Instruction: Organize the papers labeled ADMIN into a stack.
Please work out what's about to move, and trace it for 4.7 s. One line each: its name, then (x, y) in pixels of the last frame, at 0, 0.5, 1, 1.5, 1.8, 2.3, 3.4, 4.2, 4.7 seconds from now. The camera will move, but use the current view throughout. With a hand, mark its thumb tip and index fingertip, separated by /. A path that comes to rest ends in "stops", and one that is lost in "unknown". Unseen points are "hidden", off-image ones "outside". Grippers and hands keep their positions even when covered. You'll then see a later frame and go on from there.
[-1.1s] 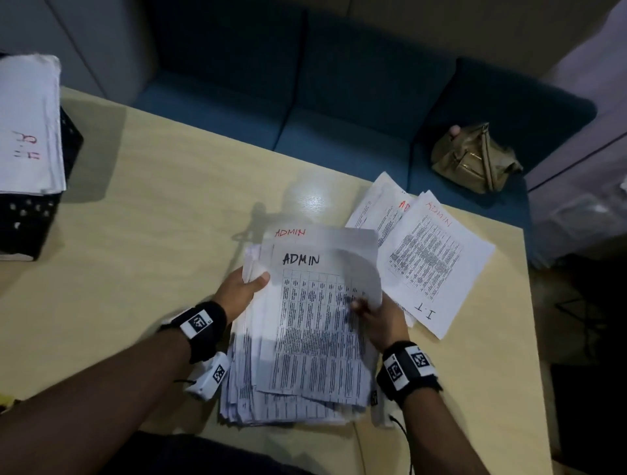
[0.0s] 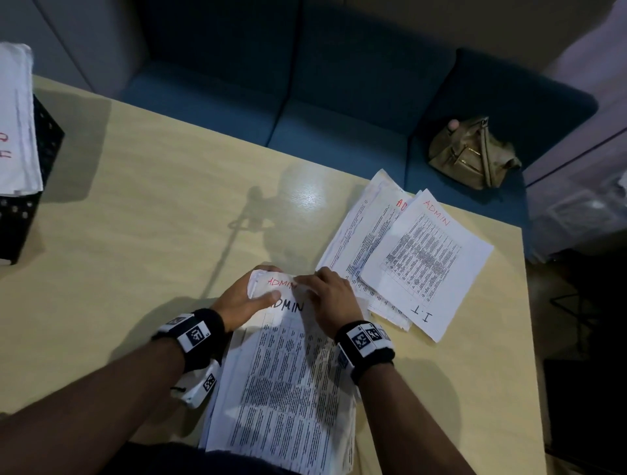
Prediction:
thick stack of ADMIN papers: (284, 377) (285, 370) (284, 370) (278, 432) (278, 447) (279, 384) (283, 391) (295, 346) (290, 345)
papers labeled ADMIN and I.T: (427, 262) (424, 258) (423, 255) (290, 334) (286, 351) (284, 370) hidden hidden hidden
thin sheaf with red ADMIN label: (364, 235) (364, 235) (364, 235) (364, 235) (364, 235) (364, 235) (281, 362) hidden hidden
left hand: (285, 292)/(283, 274) (257, 297)/(275, 271) (256, 292)/(268, 271) (265, 294)/(257, 260) (272, 305)/(270, 268) (270, 300)/(280, 276) (277, 279)/(274, 276) (273, 272)/(279, 251) (272, 267)/(290, 243)
right hand: (306, 288)/(297, 276) (417, 297)/(456, 305) (440, 297)/(444, 293) (322, 357)/(339, 326) (316, 271)/(338, 240) (309, 272)/(310, 261) (339, 358)/(351, 329) (345, 307)/(351, 306) (336, 315)/(335, 325)

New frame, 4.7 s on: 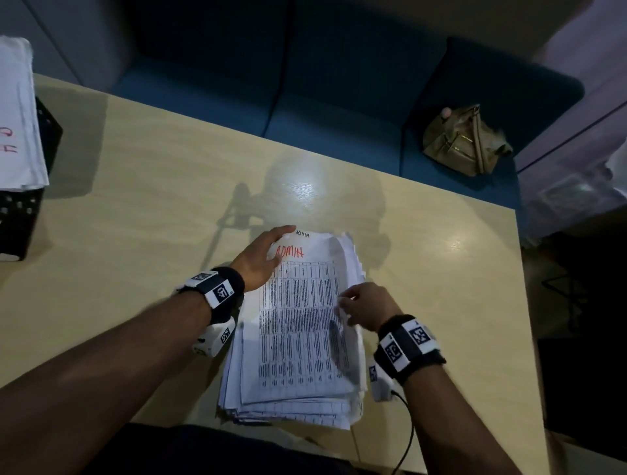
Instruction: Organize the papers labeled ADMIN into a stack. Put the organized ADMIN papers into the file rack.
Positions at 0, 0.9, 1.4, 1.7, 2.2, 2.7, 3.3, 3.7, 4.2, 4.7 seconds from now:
thick stack of ADMIN papers: (299, 328) (305, 362) (327, 272) (317, 253) (318, 262) (292, 253) outside outside outside outside
left hand: (277, 254)/(294, 230) (295, 300)/(290, 275) (296, 252)/(292, 228) (286, 263)/(259, 203) (273, 251)/(251, 197) (221, 281)/(217, 294) outside outside outside outside
right hand: (342, 298)/(341, 308) (339, 286)/(356, 277) (373, 247)/(381, 244) (351, 252)/(375, 237) (382, 238)/(417, 204) (298, 258)/(326, 246) outside outside outside outside

